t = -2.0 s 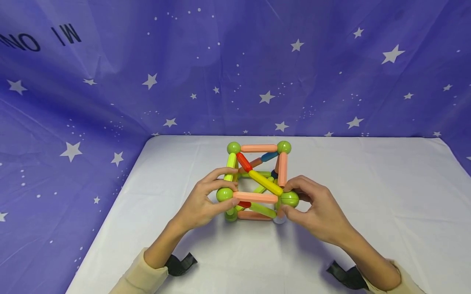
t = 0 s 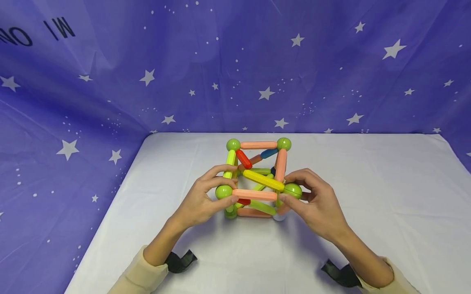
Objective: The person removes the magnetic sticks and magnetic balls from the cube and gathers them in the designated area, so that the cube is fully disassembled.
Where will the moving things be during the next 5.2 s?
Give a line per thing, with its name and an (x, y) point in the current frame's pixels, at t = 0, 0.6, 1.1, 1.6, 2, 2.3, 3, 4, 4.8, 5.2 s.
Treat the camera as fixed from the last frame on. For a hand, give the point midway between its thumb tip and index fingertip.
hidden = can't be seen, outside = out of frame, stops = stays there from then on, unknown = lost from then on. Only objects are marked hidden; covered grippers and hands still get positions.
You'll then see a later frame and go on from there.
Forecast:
green magnetic ball: (292, 192) (318, 193) (349, 199) (343, 205) (347, 211) (352, 216) (346, 206) (331, 166) stops
yellow magnetic stick: (263, 180) (288, 178) (320, 181) (315, 202) (320, 205) (322, 216) stops
right hand: (281, 190) (307, 192) (337, 196) (331, 204) (335, 212) (336, 215) (334, 205) (329, 166) (331, 182) (322, 211)

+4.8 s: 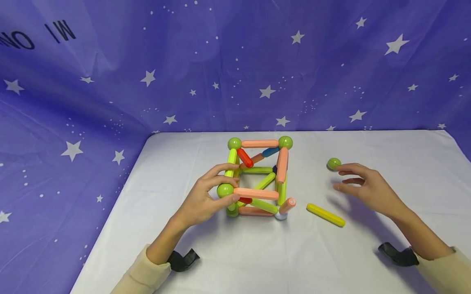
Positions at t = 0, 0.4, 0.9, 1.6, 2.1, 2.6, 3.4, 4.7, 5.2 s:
yellow magnetic stick: (326, 215) (326, 216) (323, 223) (339, 231) (340, 232) stops
pink magnetic stick: (288, 206) (288, 206) (288, 206) (288, 206) (288, 206) (288, 206) (288, 205) (316, 204) (345, 215)
right hand: (334, 180) (324, 209) (314, 218) (329, 225) (331, 225) (329, 210) (281, 212) (309, 208) (340, 208)

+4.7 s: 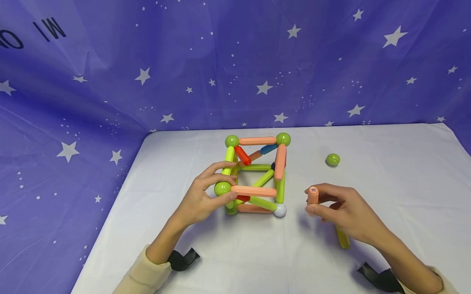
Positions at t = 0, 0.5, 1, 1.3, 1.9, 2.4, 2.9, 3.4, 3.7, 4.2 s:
pink magnetic stick: (313, 201) (344, 211) (355, 220) (355, 225) (354, 227) (350, 228) stops
pink magnetic stick: (253, 190) (253, 190) (253, 190) (253, 190) (253, 190) (253, 190) (253, 190) (253, 190) (254, 191) (267, 191)
right hand: (307, 205) (339, 204) (349, 211) (346, 214) (344, 215) (344, 215) (349, 208) (282, 203) (260, 199) (269, 196)

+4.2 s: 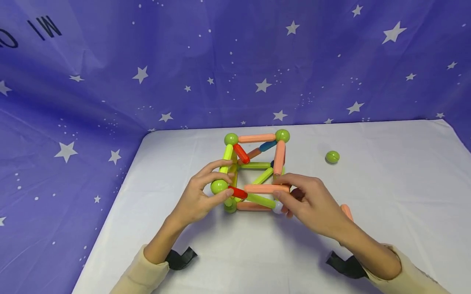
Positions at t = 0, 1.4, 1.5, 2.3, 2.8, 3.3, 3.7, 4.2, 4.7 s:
pink magnetic stick: (267, 189) (332, 199) (338, 200) (376, 214) (371, 220) (362, 223) (360, 225) (361, 225) (362, 232)
right hand: (269, 194) (339, 207) (345, 207) (379, 218) (373, 226) (360, 228) (359, 224) (359, 222) (310, 174)

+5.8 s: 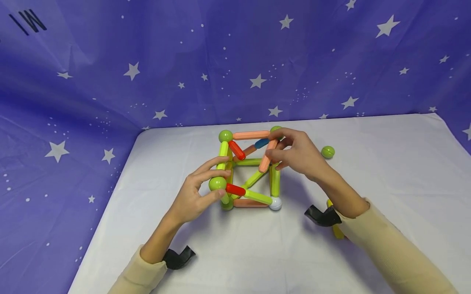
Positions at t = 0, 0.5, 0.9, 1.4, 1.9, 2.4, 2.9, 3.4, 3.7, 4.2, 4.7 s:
pink magnetic stick: (268, 155) (270, 156) (275, 159) (281, 162) (293, 174) (335, 194) (366, 208) (365, 219) (362, 219) (362, 226) (362, 226)
right hand: (265, 147) (264, 149) (269, 149) (274, 152) (287, 162) (325, 184) (358, 197) (356, 209) (356, 208) (350, 200) (286, 173)

